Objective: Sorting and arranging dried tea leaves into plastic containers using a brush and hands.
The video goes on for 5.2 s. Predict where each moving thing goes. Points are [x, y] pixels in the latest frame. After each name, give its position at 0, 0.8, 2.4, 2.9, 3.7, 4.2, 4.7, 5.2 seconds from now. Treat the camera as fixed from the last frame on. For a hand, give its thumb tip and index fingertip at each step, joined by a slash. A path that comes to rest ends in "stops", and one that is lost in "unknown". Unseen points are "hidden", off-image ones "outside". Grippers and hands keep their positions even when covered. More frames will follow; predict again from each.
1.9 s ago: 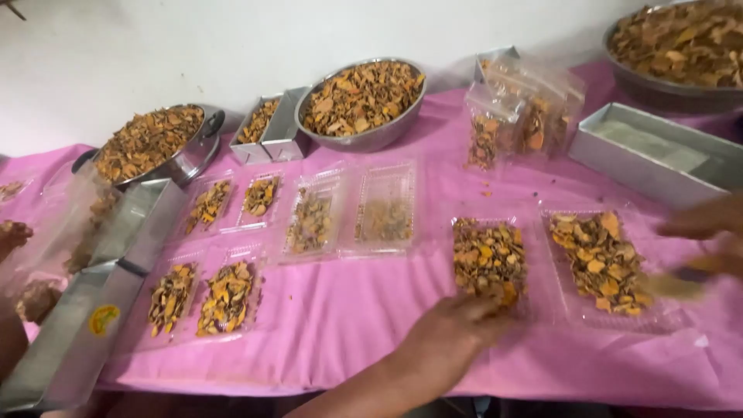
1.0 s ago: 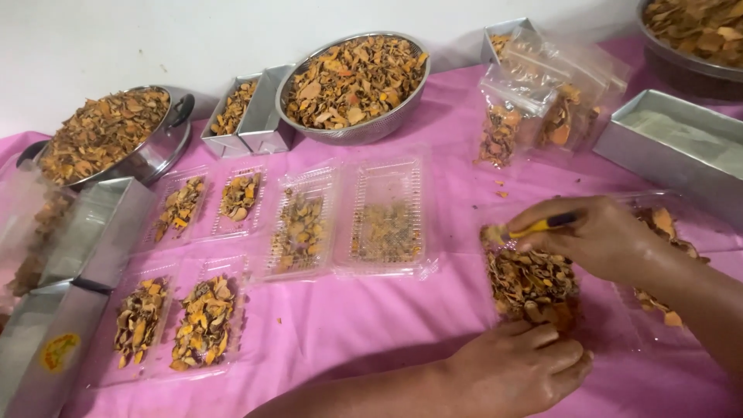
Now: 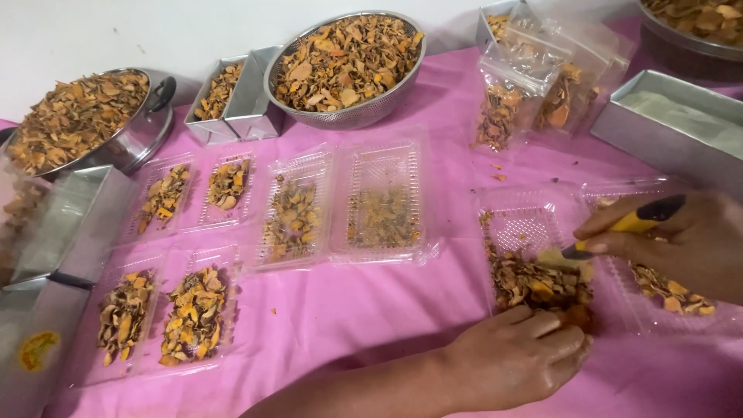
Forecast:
yellow-handled paintbrush: [615, 230] [543, 242] [592, 281] [592, 281] [592, 281] [588, 261] [660, 300] [722, 287]
small pile of dried leaf pieces: [540, 288] [538, 291] [550, 291] [550, 291] [550, 291] [550, 291] [559, 302] [584, 323]
left hand: [570, 349]/[582, 345] [574, 361]/[582, 352] [570, 374]/[596, 351] [582, 376]/[602, 351] [563, 348]/[585, 346] [563, 351]/[581, 346] [565, 348]/[583, 345] [552, 318]/[561, 315]
right hand: [585, 242]/[582, 232] [527, 261]/[509, 251] unknown

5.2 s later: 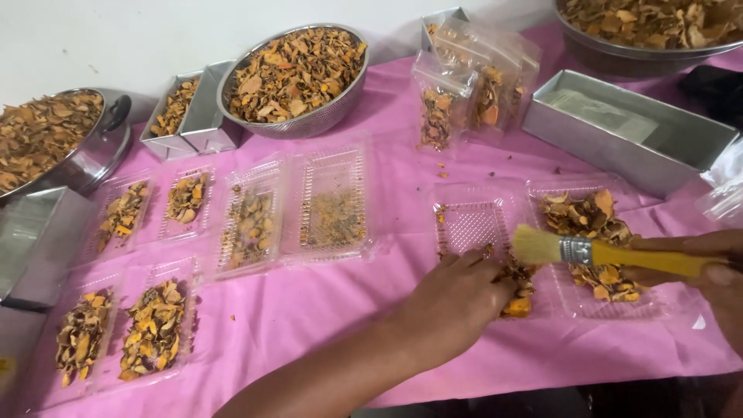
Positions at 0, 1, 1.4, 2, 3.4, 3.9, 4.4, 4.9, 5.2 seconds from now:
yellow-handled paintbrush: [627, 257] [614, 280] [648, 217] [571, 207] [662, 240] [657, 247] [655, 253] stops
large orange dried leaf piece: hidden [513, 286] [496, 258] [463, 229] hidden hidden [478, 222] [492, 210] [496, 207]
left hand: [493, 298]/[502, 296] [494, 291]/[498, 284] [483, 262]/[489, 251] [459, 232]/[462, 223] [452, 204]/[460, 202] [432, 235]/[446, 247] [448, 262]/[467, 255] [469, 233]/[481, 235] [472, 249]/[478, 256]
right hand: [705, 270]/[677, 243] [675, 280]/[654, 265] [741, 214]/[688, 194] [635, 204]/[619, 176] [742, 247]/[712, 233] outside/[690, 229] [727, 256]/[700, 239] [720, 250]/[694, 240] [714, 255]/[698, 238]

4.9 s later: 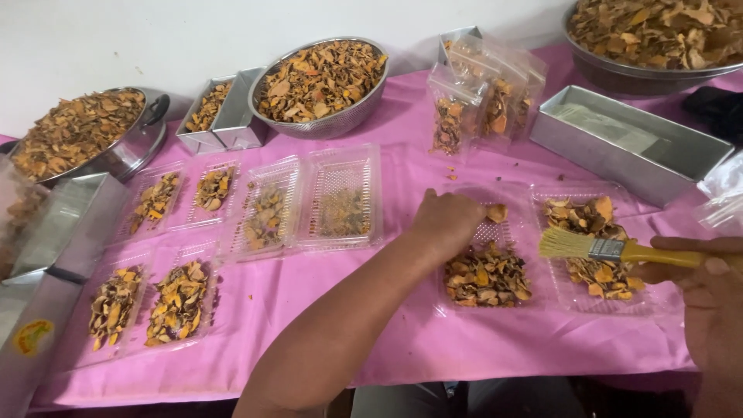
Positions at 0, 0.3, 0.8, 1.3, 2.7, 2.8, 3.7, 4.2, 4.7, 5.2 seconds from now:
yellow-handled paintbrush: [643, 252] [640, 255] [646, 266] [594, 287] [662, 273] [661, 276] [648, 277] [656, 276] [615, 294] [583, 285]
small tan dried leaf piece: hidden hidden hidden [481, 252] hidden hidden [484, 214] stops
left hand: [473, 233]/[484, 236] [474, 247]/[479, 253] [475, 260]/[485, 270] [481, 252]/[482, 249] [501, 220]/[486, 234] [494, 219]/[483, 232] [507, 300]/[508, 305] [495, 283]/[501, 294] [484, 255]/[483, 251] [486, 245]/[486, 241]
right hand: [708, 256]/[684, 246] [702, 260]/[688, 245] [716, 272]/[690, 265] [630, 303]/[632, 284] [713, 286]/[676, 264] [723, 289]/[697, 276] [710, 291]/[670, 280] [714, 290]/[683, 272] [661, 319]/[654, 296] [620, 308]/[607, 285]

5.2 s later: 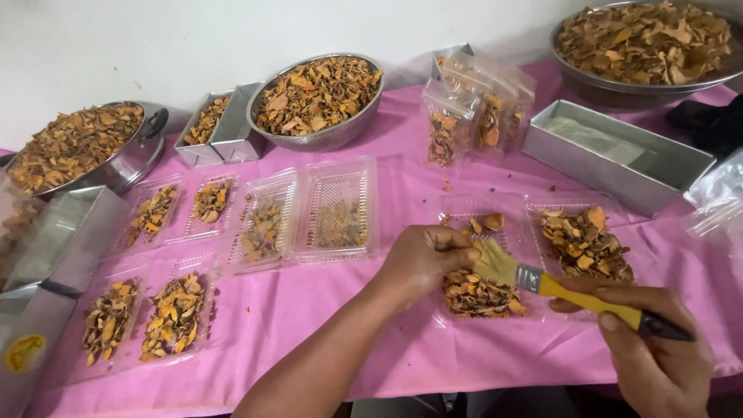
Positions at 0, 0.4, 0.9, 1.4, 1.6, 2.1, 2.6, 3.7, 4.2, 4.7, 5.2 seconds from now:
yellow-handled paintbrush: [571, 295] [636, 281] [638, 288] [646, 289] [645, 290] [618, 299] [598, 313] [639, 242] [646, 86] [670, 39] [649, 61]
small orange dried leaf piece: [477, 247] [472, 234] [467, 220] [467, 220] [467, 220] [467, 220] [467, 220] hidden hidden hidden hidden
left hand: [477, 256]/[478, 252] [445, 213]/[459, 217] [505, 314]/[490, 326] [497, 312]/[505, 322] [497, 306]/[495, 317] [502, 278]/[510, 279] [491, 290]/[490, 297] [488, 225]/[471, 221] [550, 348]/[629, 321] outside/[677, 403] outside/[688, 411]
right hand: [606, 317]/[594, 295] [677, 300]/[647, 271] [679, 303]/[647, 276] [695, 307]/[651, 278] [692, 309]/[655, 279] [657, 315]/[657, 305] [638, 327]/[627, 316] [688, 241]/[666, 243] [703, 78]/[735, 66] [730, 32]/outside [697, 54]/[702, 41]

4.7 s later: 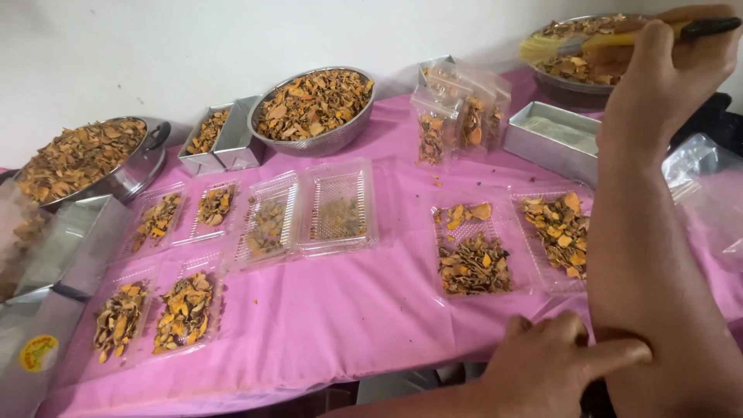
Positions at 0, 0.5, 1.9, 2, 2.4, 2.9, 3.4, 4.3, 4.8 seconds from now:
yellow-handled paintbrush: [615, 41] [601, 60] [589, 56] [596, 62] [602, 69] [557, 108] [547, 140] [510, 136] [486, 157]
left hand: [621, 415]/[647, 348] [626, 389]/[655, 352] [570, 364]/[633, 314] outside/[672, 383] outside/[633, 368] [449, 279]/[460, 287] [469, 242]/[476, 232] [437, 198]/[450, 180] [460, 276]/[461, 282]
right hand: [661, 34]/[673, 24] [638, 52]/[641, 42] [618, 40]/[619, 35] [622, 48]/[624, 38] [625, 63]/[625, 51] [574, 97]/[573, 93] [570, 131]/[571, 123] [512, 136]/[516, 126] [481, 162]/[485, 150]

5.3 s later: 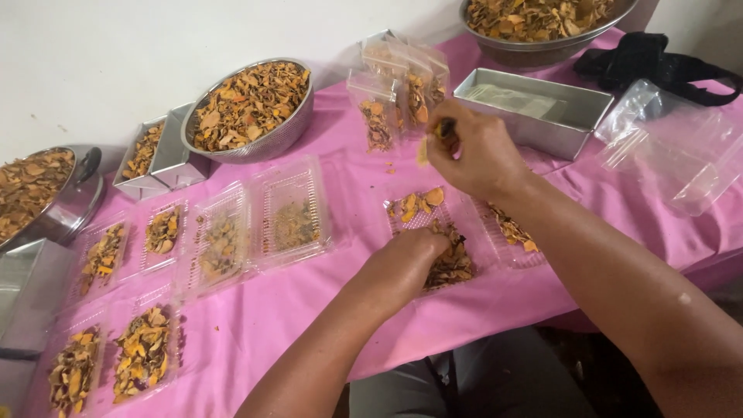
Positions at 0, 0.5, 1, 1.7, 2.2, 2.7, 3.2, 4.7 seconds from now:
yellow-handled paintbrush: [437, 136] [499, 153] [508, 190] [519, 193] [506, 165] [492, 176] [561, 164] [529, 190]
left hand: [432, 262]/[442, 267] [416, 235]/[399, 170] [422, 228]/[377, 155] [412, 218]/[401, 149] [414, 209]/[336, 135] [410, 192]/[321, 130] [410, 204]/[418, 197] [437, 267]/[438, 270]
right hand: [427, 147]/[427, 128] [528, 141]/[541, 130] [539, 185]/[535, 181] [551, 195]/[524, 188] [533, 161]/[537, 152] [529, 169]/[523, 161] [599, 156]/[601, 148] [547, 179]/[540, 177]

